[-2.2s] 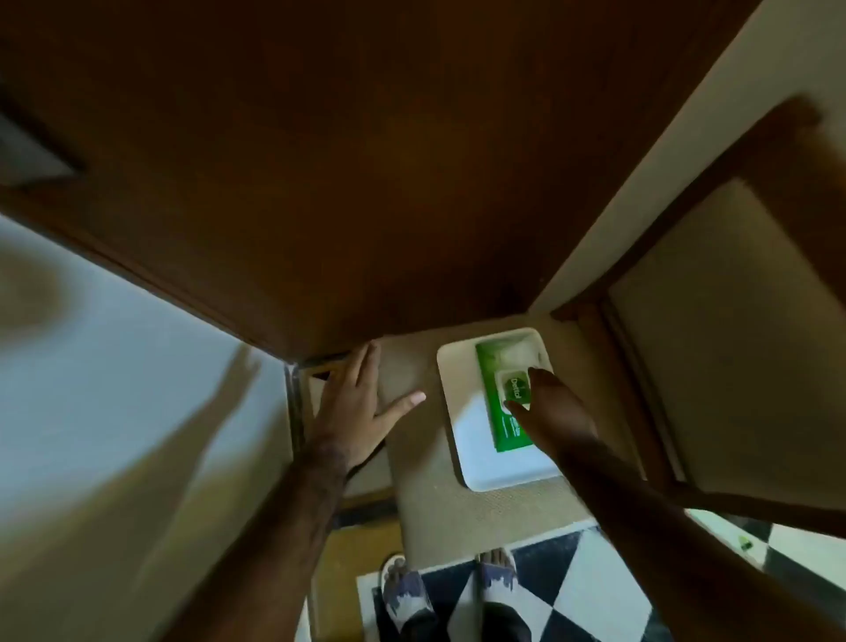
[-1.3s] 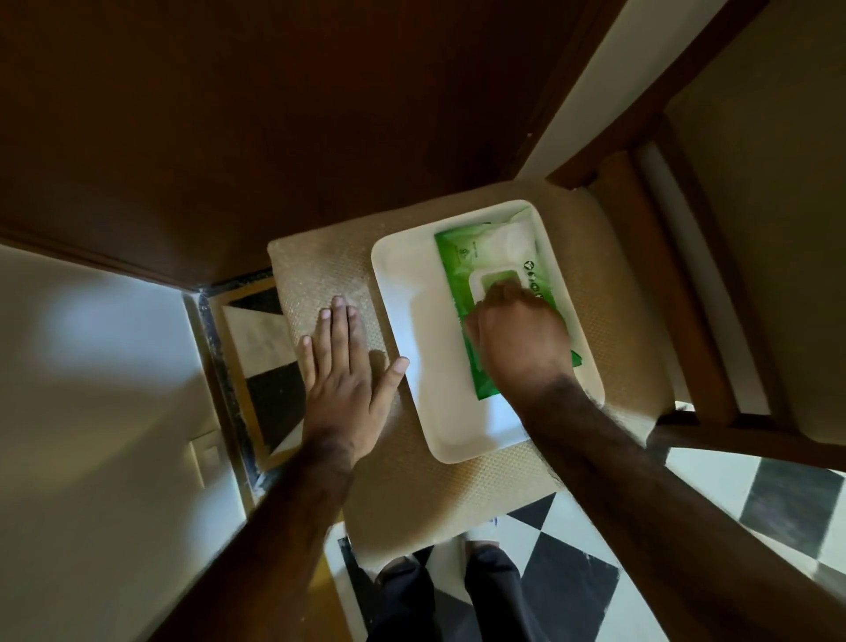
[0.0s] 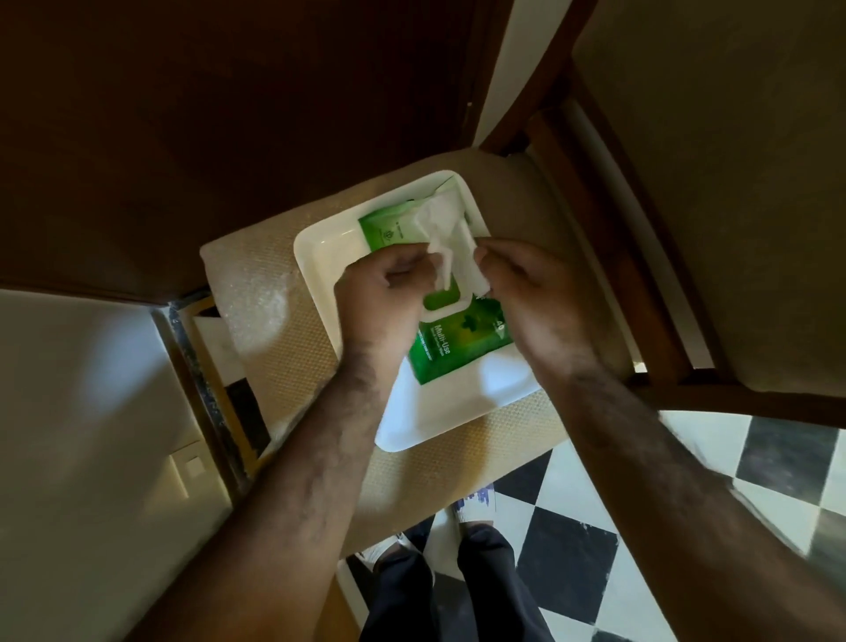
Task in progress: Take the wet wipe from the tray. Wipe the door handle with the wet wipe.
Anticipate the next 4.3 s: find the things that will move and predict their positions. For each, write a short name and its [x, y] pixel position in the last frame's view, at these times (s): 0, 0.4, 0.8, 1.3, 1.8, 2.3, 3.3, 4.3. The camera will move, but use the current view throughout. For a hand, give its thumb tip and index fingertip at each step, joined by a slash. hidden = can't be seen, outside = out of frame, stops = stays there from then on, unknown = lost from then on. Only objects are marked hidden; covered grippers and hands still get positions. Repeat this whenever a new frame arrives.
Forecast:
white wet wipe: [440, 266] [345, 295] [263, 327] hidden hidden hidden hidden hidden
green wet wipe pack with white flip lid: [438, 286] [424, 286] [361, 346] [361, 346] hidden hidden hidden hidden
left hand: [440, 262]/[434, 253] [331, 301]/[328, 283] [237, 338]/[250, 319] unknown
right hand: [482, 254]/[467, 247] [411, 314]/[427, 291] [261, 313]/[266, 313] unknown

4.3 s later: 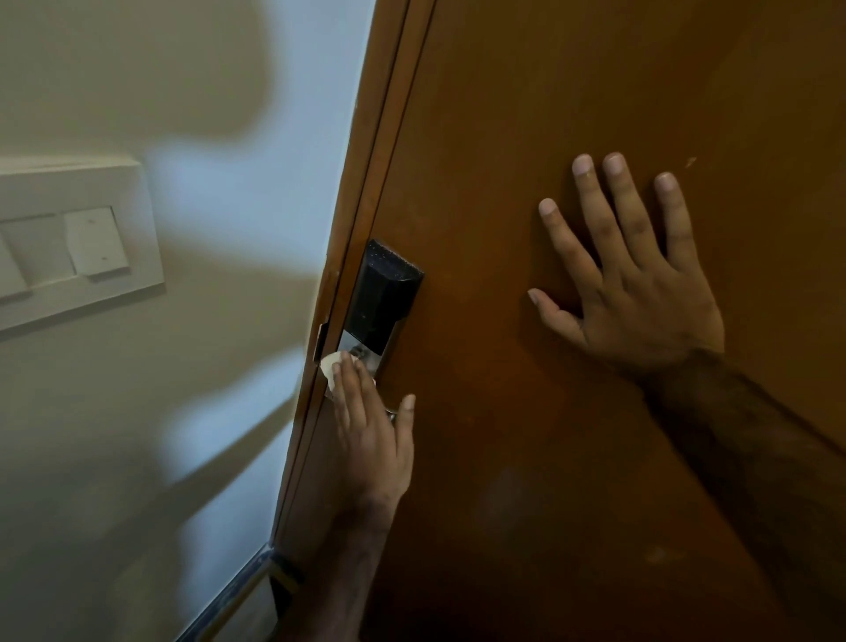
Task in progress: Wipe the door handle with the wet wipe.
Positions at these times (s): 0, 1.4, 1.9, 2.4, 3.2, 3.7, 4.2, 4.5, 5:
white wet wipe: [334, 369] [361, 389] [354, 385] [354, 384] [356, 382] [379, 401] [367, 407] [384, 408] [347, 368]
left hand: [409, 394]/[360, 358] [357, 399]/[355, 379] [417, 413]/[362, 377] [397, 436]/[368, 382] [416, 425]/[358, 381] [445, 437]/[382, 401] [425, 449]/[369, 409] [432, 461]/[389, 412] [406, 412]/[345, 368]

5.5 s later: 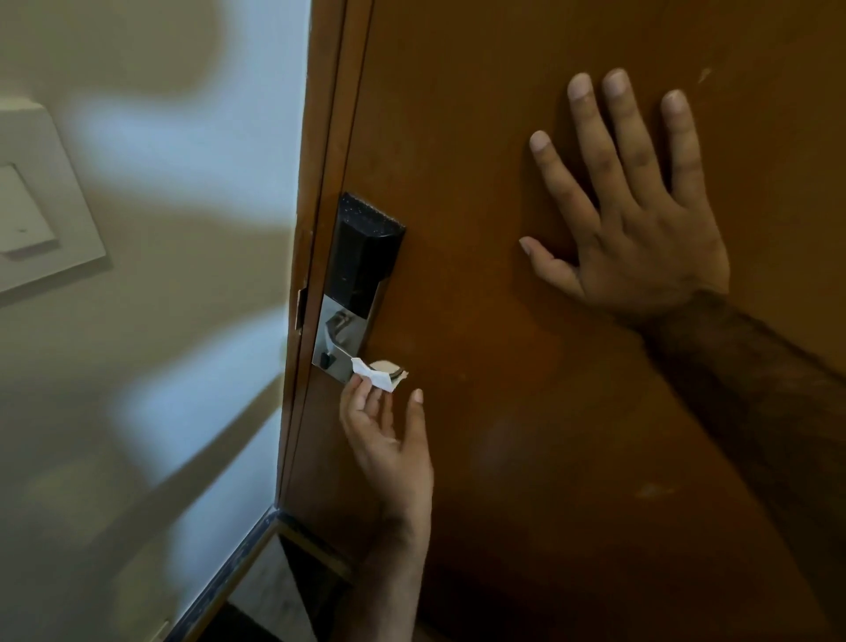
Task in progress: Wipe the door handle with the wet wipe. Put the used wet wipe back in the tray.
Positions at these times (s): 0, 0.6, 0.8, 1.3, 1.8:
white wet wipe: [379, 375] [399, 404] [398, 404] [395, 484] outside
left hand: [414, 398]/[368, 372] [388, 416]/[385, 401] [380, 402]/[381, 377] [350, 464]/[380, 466] outside
right hand: [536, 228]/[559, 113] [529, 239]/[557, 132] [433, 337]/[449, 311] [432, 460]/[416, 444] outside

